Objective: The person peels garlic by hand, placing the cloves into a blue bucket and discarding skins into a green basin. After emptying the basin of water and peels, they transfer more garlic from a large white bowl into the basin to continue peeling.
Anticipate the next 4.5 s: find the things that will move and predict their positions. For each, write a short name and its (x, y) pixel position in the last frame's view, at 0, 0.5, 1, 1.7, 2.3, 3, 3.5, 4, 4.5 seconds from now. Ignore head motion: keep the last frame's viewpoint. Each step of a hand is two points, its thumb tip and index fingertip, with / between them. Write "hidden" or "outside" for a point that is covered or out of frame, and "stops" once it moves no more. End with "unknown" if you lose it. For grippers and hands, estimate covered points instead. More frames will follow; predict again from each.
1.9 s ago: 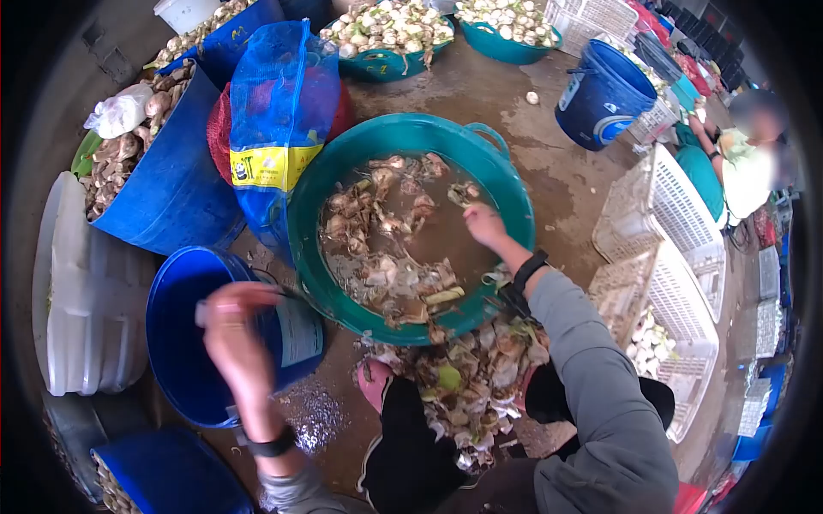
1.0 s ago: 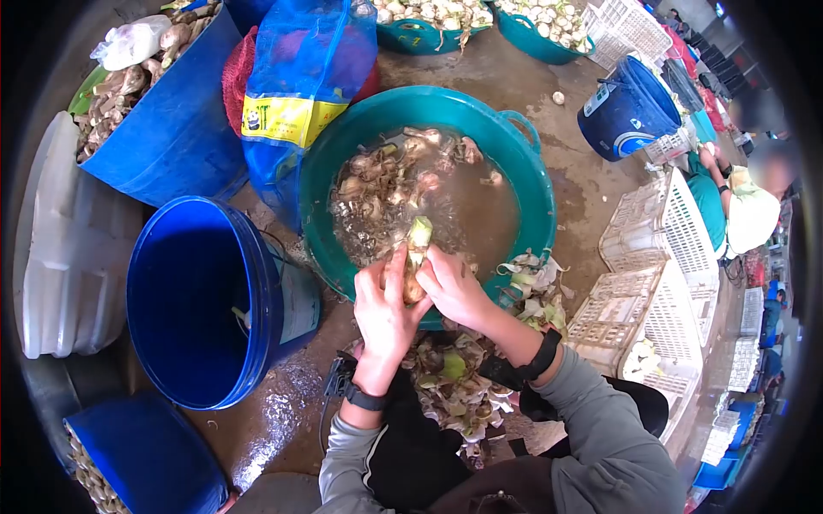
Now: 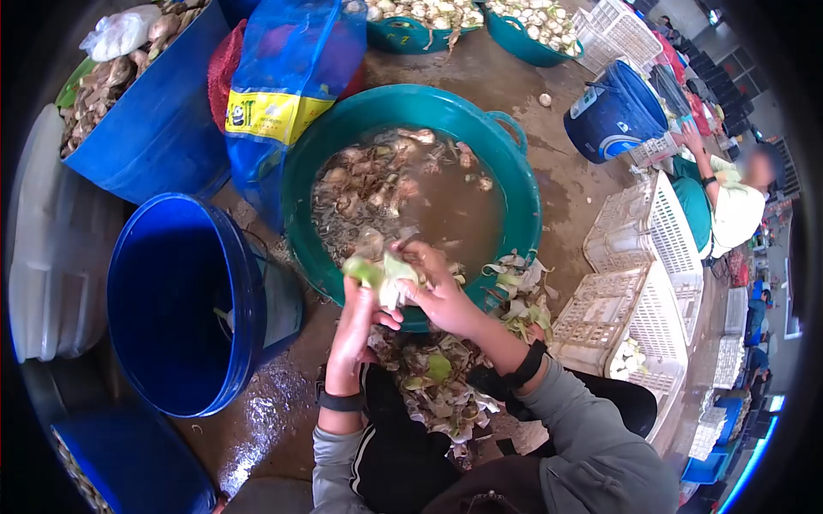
garlic bulb with stalk: (386, 280) (389, 286) (473, 328) (425, 301) (417, 308) (419, 312) (406, 312) (184, 297) hidden
garlic bulb with stalk: hidden hidden hidden hidden hidden hidden hidden (403, 186) (392, 273)
left hand: (367, 281)/(374, 264) (365, 276)/(372, 263) (421, 313)/(436, 288) (436, 333)/(414, 280) (426, 331)/(408, 286) (413, 337)/(415, 290) (410, 338)/(400, 293) (230, 343)/(165, 281) (412, 296)/(380, 251)
right hand: (405, 275)/(399, 257) (429, 242)/(421, 252) (476, 263)/(465, 285) (476, 320)/(481, 305) (443, 323)/(427, 305) (442, 318)/(426, 306) (480, 344)/(471, 338) (415, 197)/(407, 190) (403, 250)/(392, 248)

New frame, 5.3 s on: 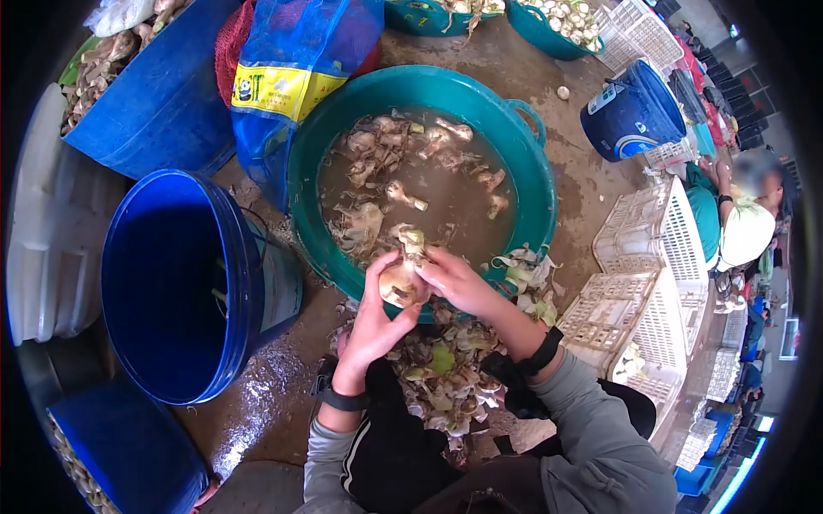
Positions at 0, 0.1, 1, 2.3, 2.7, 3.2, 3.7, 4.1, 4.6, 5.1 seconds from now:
garlic bulb with stalk: (403, 279) (403, 280) (377, 282) (359, 285) (137, 286) hidden hidden hidden hidden hidden
small garlic bulb with stalk: (403, 194) (403, 194) (403, 194) (403, 194) (413, 182) (560, 331) (630, 495) hidden (695, 494) (585, 419)
left hand: (416, 306)/(396, 258) (422, 305)/(397, 261) (387, 287)/(362, 257) (332, 270)/(351, 260) (160, 317)/(86, 278) (483, 324)/(506, 279) (558, 478)/(607, 472) unknown
right hand: (420, 264)/(409, 260) (418, 265)/(411, 258) (402, 272)/(396, 278) (467, 324)/(468, 326) (412, 194)/(419, 185) (493, 300)/(471, 283) (581, 440)/(555, 441) unknown

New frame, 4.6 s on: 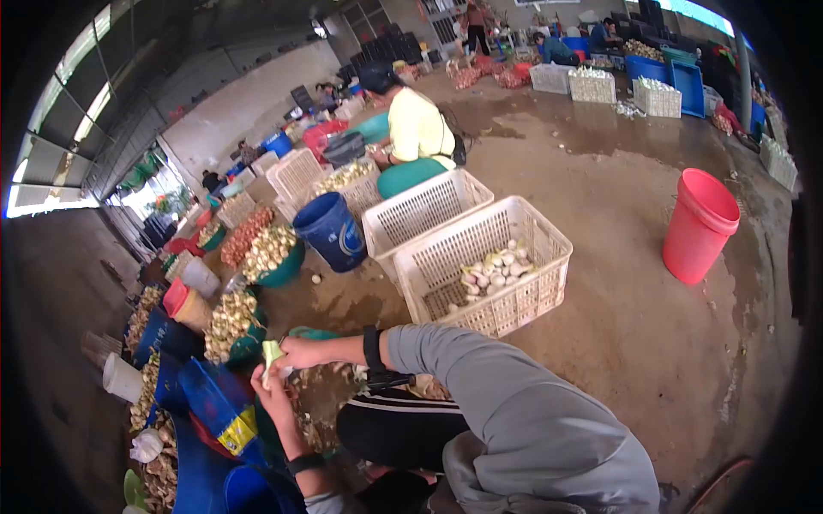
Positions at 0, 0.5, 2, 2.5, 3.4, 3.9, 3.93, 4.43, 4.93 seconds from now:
small garlic bulb with stalk: (271, 362) (282, 401) hidden hidden hidden hidden hidden hidden hidden
garlic bulb with stalk: hidden hidden (325, 375) (308, 388) (302, 383) (305, 387) (305, 387) (302, 387) (298, 388)
left hand: (253, 371)/(269, 364) (287, 392)/(289, 392) (317, 401)/(312, 400) (321, 392)/(302, 387) (304, 384)/(303, 387) (318, 386)/(311, 396) (319, 386)/(312, 396) (314, 389)/(316, 392) (322, 395)/(313, 396)
right hand: (274, 363)/(284, 363) (295, 378)/(295, 388) (328, 372)/(328, 370) (313, 389)/(313, 393) (317, 380)/(317, 386) (319, 381)/(316, 385) (319, 378)/(315, 384) (316, 375)/(317, 381) (336, 356)/(334, 358)

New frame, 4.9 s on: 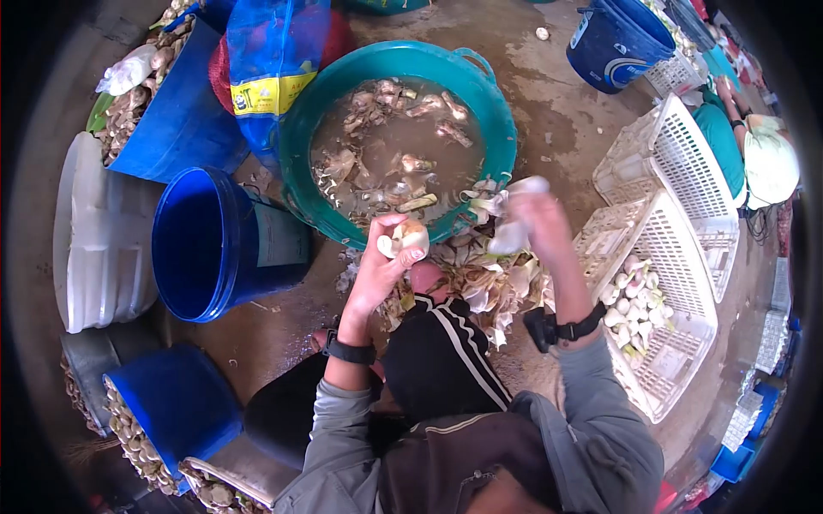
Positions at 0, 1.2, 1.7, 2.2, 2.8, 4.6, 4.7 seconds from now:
garlic bulb with stalk: (408, 239) (414, 233) (670, 239) hidden hidden hidden hidden
garlic bulb with stalk: (450, 132) (450, 132) (450, 132) (420, 156) (394, 206) (375, 216) (376, 220)
left hand: (422, 250)/(407, 217) (379, 220)/(398, 212) (528, 246)/(536, 205) (386, 193)/(378, 154) (400, 233)/(379, 196) (357, 206)/(376, 194) (350, 203)/(369, 193)
right hand: (504, 205)/(497, 199) (420, 238)/(421, 225) (471, 173)/(467, 165) (418, 157)/(414, 150) (396, 201)/(391, 211) (511, 239)/(514, 231) (497, 238)/(497, 232)

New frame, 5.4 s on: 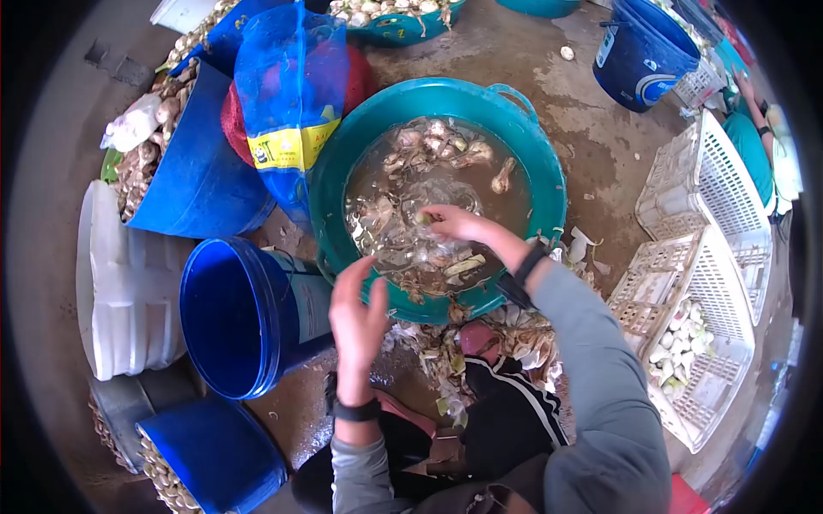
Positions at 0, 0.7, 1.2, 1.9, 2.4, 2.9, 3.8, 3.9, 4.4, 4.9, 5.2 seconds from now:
garlic bulb with stalk: (426, 218) (441, 349) (408, 373) (438, 361) (431, 360) (420, 352) (423, 377) (411, 379) (474, 382) hidden hidden
garlic bulb with stalk: (502, 179) (502, 179) (502, 179) (502, 179) (502, 179) (502, 179) (502, 179) (502, 179) (502, 179) (502, 179) (483, 212)
left hand: (381, 283)/(368, 259) (454, 361)/(427, 322) (361, 358)/(400, 317) (435, 379)/(405, 317) (420, 355)/(424, 319) (396, 344)/(402, 318) (385, 362)/(399, 346) (378, 357)/(393, 342) (455, 367)/(471, 341) (552, 324)/(553, 283) (438, 297)/(440, 281)
right hand: (432, 234)/(423, 226) (452, 325)/(446, 309) (435, 358)/(430, 352) (450, 338)/(434, 319) (465, 305)/(448, 295) (523, 315)/(530, 305) (512, 326)/(514, 312) (539, 321)/(541, 316) (523, 314)/(521, 309) (531, 238)/(527, 229) (488, 215)/(495, 204)

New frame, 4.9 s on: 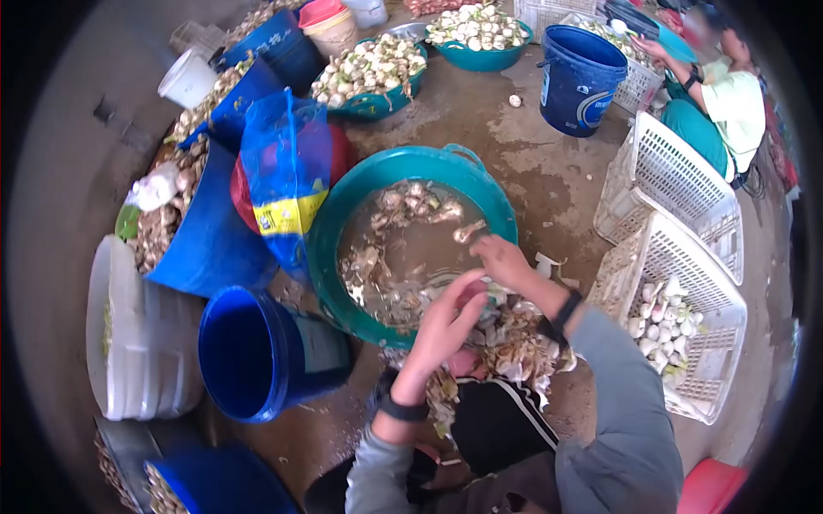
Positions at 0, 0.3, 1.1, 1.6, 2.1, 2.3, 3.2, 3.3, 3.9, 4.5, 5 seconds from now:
garlic bulb with stalk: (465, 233) (453, 254) (418, 323) (417, 332) (415, 337) (413, 331) (404, 328) (434, 321) (389, 311) hidden hidden
garlic bulb with stalk: (450, 211) (450, 211) (450, 211) (450, 211) (450, 211) (450, 211) (450, 211) (450, 211) (450, 211) (450, 211) (427, 252)
left hand: (485, 304)/(483, 276) (411, 313)/(412, 303) (428, 345)/(408, 320) (414, 341)/(381, 312) (389, 325)/(433, 331) (416, 326)/(399, 322) (383, 326)/(384, 306) (412, 309)/(410, 291) (372, 307)/(386, 298) (431, 313)/(431, 294) (409, 309)/(399, 297)
right hand: (481, 260)/(477, 253) (457, 256)/(462, 246) (415, 316)/(416, 327) (415, 321)/(409, 327) (438, 319)/(427, 324) (436, 323)/(418, 312) (493, 313)/(487, 307) (467, 328)/(451, 300) (454, 364)/(449, 362) (468, 259)/(462, 258) (424, 257)/(423, 251)

